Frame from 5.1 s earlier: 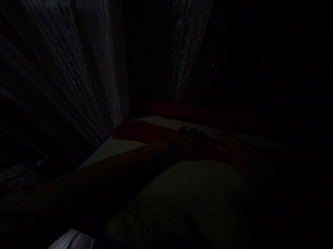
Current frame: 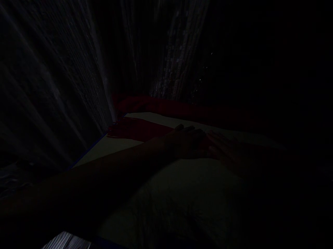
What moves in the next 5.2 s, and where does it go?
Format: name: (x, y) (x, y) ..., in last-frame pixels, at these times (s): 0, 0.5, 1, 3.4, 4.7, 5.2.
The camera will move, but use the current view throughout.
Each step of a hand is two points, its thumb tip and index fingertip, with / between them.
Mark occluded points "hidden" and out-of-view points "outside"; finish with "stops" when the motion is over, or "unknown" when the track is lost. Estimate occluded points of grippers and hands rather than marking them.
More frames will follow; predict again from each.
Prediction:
right hand: (212, 148)/(208, 135) (211, 150)/(206, 134) (214, 149)/(210, 135) (217, 150)/(212, 136) (222, 152)/(215, 142) (224, 157)/(216, 144)

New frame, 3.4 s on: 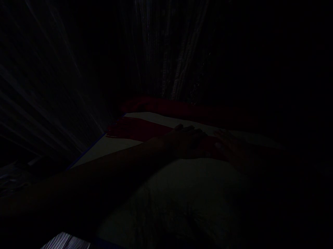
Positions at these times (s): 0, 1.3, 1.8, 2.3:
right hand: (217, 149)/(211, 135) (222, 152)/(215, 141) (223, 156)/(216, 144) (225, 158)/(220, 142)

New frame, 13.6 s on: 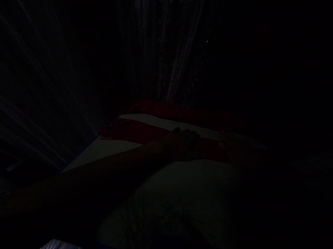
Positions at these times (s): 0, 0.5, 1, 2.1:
right hand: (219, 147)/(217, 134) (221, 148)/(217, 136) (221, 149)/(216, 136) (221, 153)/(214, 142)

